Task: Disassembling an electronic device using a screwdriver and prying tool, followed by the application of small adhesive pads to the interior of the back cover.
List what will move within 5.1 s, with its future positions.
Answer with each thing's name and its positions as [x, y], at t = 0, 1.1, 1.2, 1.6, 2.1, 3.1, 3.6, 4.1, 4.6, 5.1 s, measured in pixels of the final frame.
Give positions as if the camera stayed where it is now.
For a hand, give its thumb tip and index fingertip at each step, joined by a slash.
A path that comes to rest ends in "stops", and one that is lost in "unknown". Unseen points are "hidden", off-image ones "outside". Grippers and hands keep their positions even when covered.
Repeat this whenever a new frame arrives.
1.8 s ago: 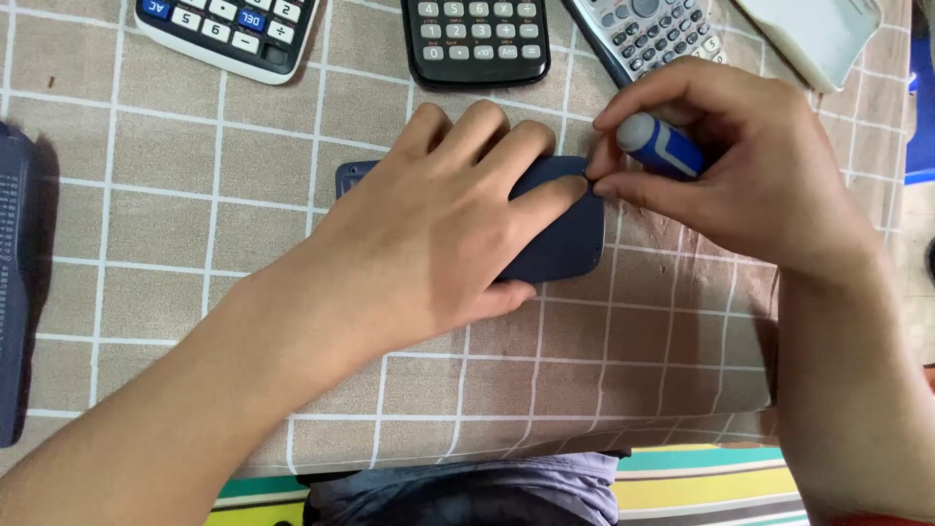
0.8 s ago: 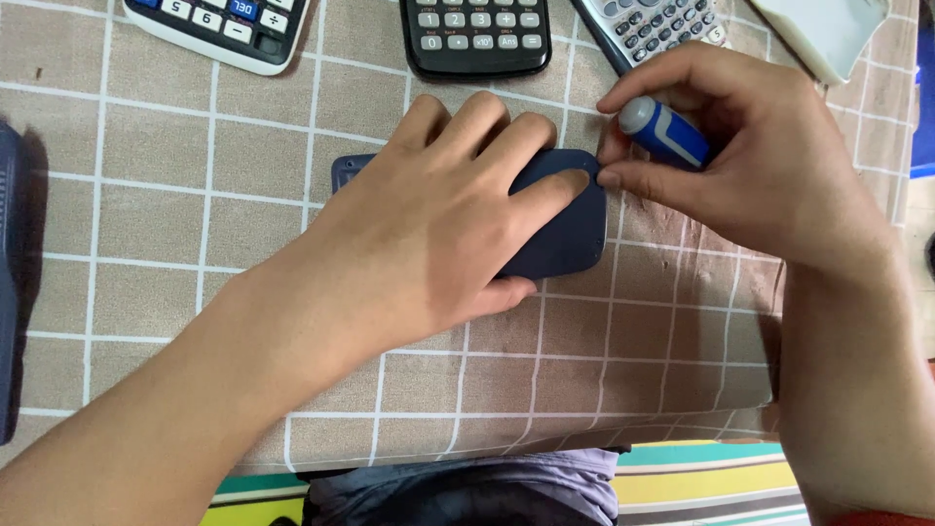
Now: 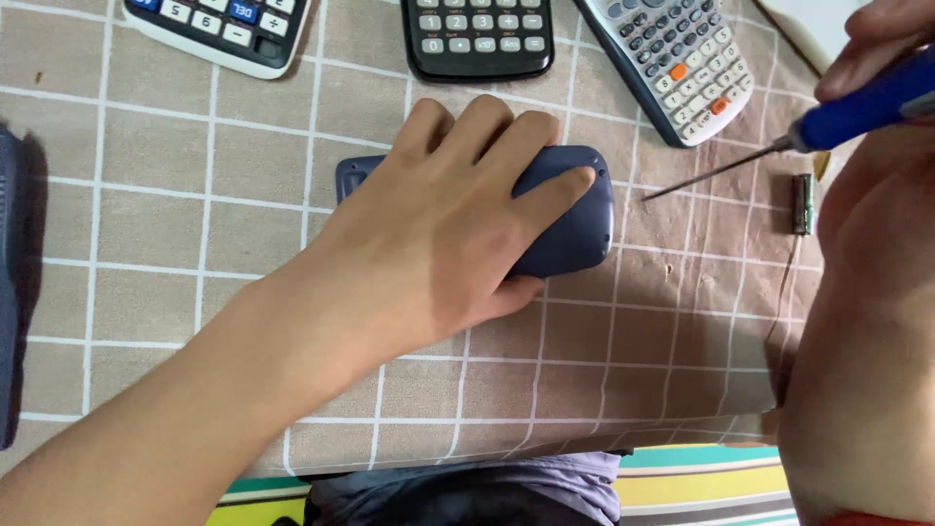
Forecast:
silver Casio calculator with navy back: [479, 212] [477, 211] [477, 211] [480, 212] [476, 200] [512, 218] [497, 205] [497, 206] [491, 208] [486, 210]
blue and gray screwdriver: [840, 121] [805, 93] [797, 90] [805, 91] [932, 64] [914, 40] outside outside outside [883, 84]
left hand: [533, 287]/[573, 171] [531, 286]/[575, 171] [533, 285]/[578, 170] [530, 285]/[581, 170] [517, 282]/[572, 169] [537, 297]/[591, 183] [533, 288]/[587, 173] [538, 286]/[597, 172] [534, 288]/[592, 175] [534, 289]/[589, 178]
right hand: outside/[865, 31] outside/[825, 52] [900, 51]/[795, 32] [713, 134]/[832, 59] outside [800, 41]/outside [839, 107]/outside [810, 152]/outside [821, 165]/outside [812, 154]/outside

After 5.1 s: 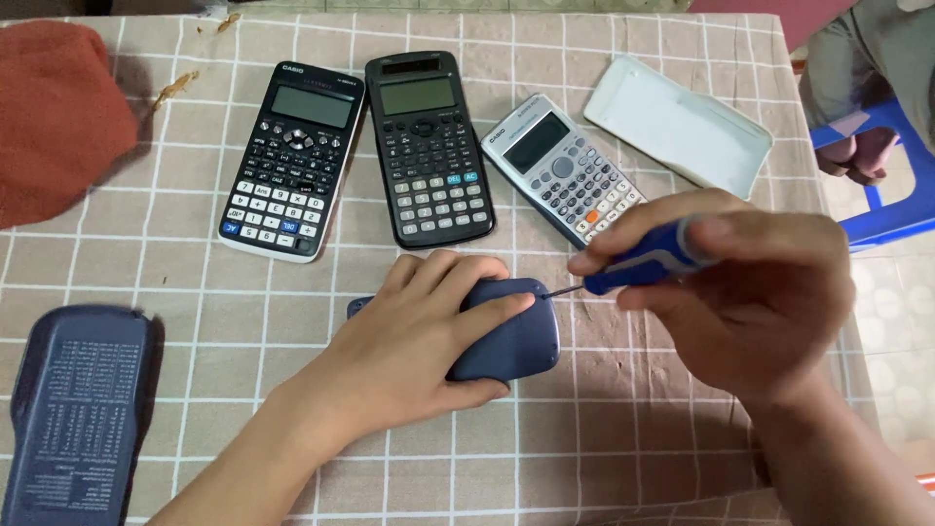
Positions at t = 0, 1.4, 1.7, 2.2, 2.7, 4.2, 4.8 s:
silver Casio calculator with navy back: [456, 333] [457, 333] [455, 335] [457, 332] [457, 332] [455, 342] [508, 373]
blue and gray screwdriver: [631, 267] [621, 267] [619, 253] [626, 263] [634, 253] [603, 254] [565, 384]
left hand: [501, 393]/[531, 302] [503, 393]/[529, 299] [500, 394]/[527, 300] [504, 390]/[531, 299] [503, 389]/[528, 298] [473, 419]/[495, 295] [488, 367]/[495, 378]
right hand: [624, 300]/[709, 237] [677, 283]/[730, 237] [609, 279]/[727, 197] [686, 266]/[735, 219] [613, 268]/[754, 193] [567, 248]/[568, 196] [562, 298]/[521, 253]

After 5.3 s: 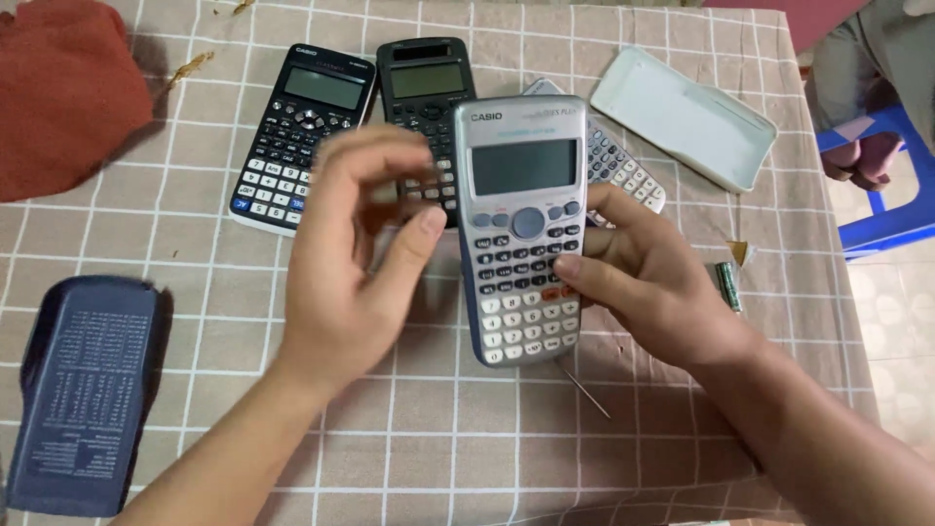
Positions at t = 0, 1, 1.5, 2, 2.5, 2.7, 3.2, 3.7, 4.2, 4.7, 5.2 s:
silver Casio calculator with navy back: [523, 231] [526, 240] [524, 248] [517, 258] [524, 274] [520, 273] [525, 277] [522, 277] [520, 276] [518, 263] [515, 243]
left hand: [436, 211]/[430, 160] [492, 275]/[507, 267] [491, 271]/[511, 265] [497, 280]/[509, 257] [499, 284]/[499, 291] [494, 279]/[512, 254] [503, 287]/[518, 240] [501, 289]/[517, 241] [500, 285]/[513, 237] [488, 264]/[482, 213] [485, 257]/[473, 202]
right hand: [563, 264]/[552, 226] [539, 277]/[537, 216] [543, 271]/[534, 218] [563, 255]/[529, 224] [551, 268]/[534, 243] [549, 269]/[530, 245] [552, 273]/[527, 235] [551, 271]/[527, 233] [551, 270]/[529, 238] [562, 255]/[530, 223] [529, 312]/[530, 199]

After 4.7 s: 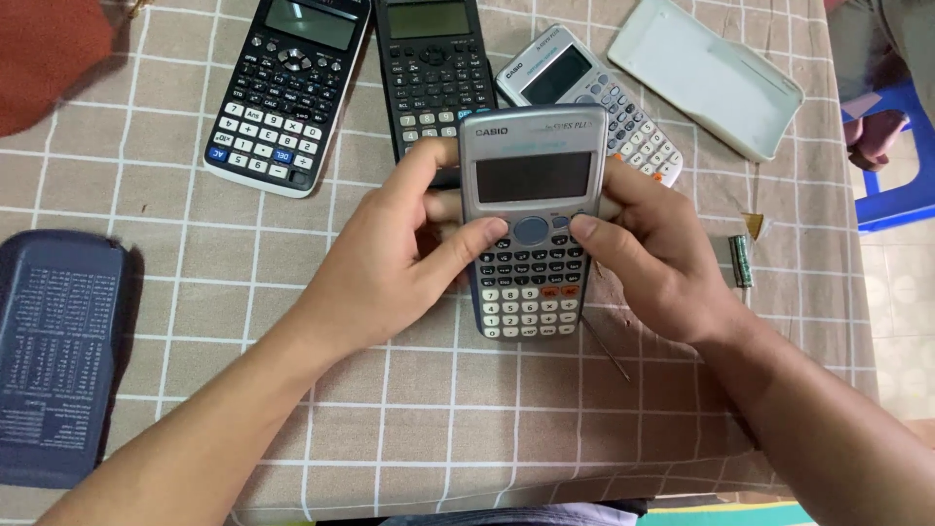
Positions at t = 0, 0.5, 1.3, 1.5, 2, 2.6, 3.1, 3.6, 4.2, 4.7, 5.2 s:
silver Casio calculator with navy back: [532, 225] [530, 203] [546, 174] [558, 159] [543, 134] [541, 179] [565, 194] [578, 219] [574, 235] [569, 236] [561, 242]
left hand: [502, 225]/[495, 168] [497, 217]/[486, 156] [510, 249]/[491, 142] [515, 268]/[509, 209] [512, 264]/[499, 166] [526, 268]/[516, 203] [528, 279]/[532, 253] [537, 294]/[532, 276] [525, 269]/[497, 307] [514, 276]/[517, 276] [511, 284]/[507, 281]
right hand: [580, 217]/[545, 183] [541, 279]/[547, 156] [547, 260]/[573, 146] [554, 239]/[578, 134] [542, 272]/[561, 149] [537, 275]/[539, 177] [550, 281]/[541, 240] [582, 227]/[650, 89] [590, 208]/[624, 108] [583, 212]/[623, 112] [574, 219]/[612, 122]

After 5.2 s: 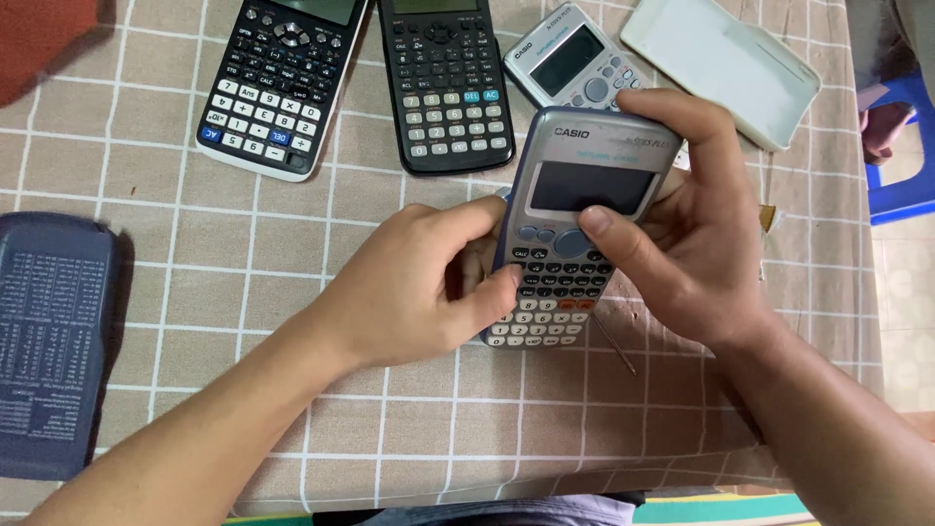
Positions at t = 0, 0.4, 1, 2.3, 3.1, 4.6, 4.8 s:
silver Casio calculator with navy back: [573, 234] [570, 237] [546, 238] [528, 269] [334, 225] [133, 168] [137, 175]
blue and gray screwdriver: [555, 264] [555, 264] [555, 264] [555, 264] [555, 264] [581, 204] [577, 203]
left hand: [520, 277]/[515, 273] [520, 282]/[507, 278] [509, 237]/[493, 251] [509, 230]/[533, 144] [354, 88]/[390, 112] [182, 81]/[128, 30] [185, 85]/[139, 44]
right hand: [587, 210]/[630, 107] [585, 217]/[627, 110] [587, 241]/[608, 87] [554, 271]/[556, 131] [555, 258]/[556, 154] [553, 223]/[541, 167] [550, 224]/[540, 168]

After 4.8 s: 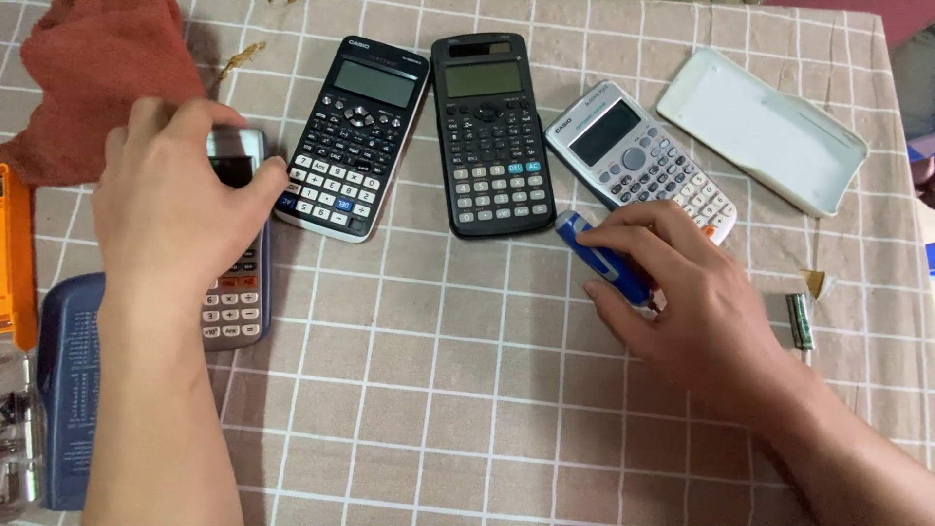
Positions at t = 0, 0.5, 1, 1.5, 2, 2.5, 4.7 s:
blue and gray screwdriver: [617, 272] [617, 277] [627, 273] [632, 244] stops
black calculator with teal keys: [492, 134] [492, 134] [493, 133] [487, 149] [482, 257] [541, 327] [545, 322]
left hand: [270, 161]/[238, 129] [440, 172]/[420, 122] [538, 247]/[516, 177] [543, 240]/[542, 183] [540, 375]/[541, 328] [590, 490]/[575, 430] unknown
right hand: [590, 290]/[580, 237] [588, 286]/[581, 242] [604, 271]/[590, 237] [628, 269]/[619, 286] [582, 316]/[539, 270] [582, 303]/[538, 289] [600, 330]/[530, 290]

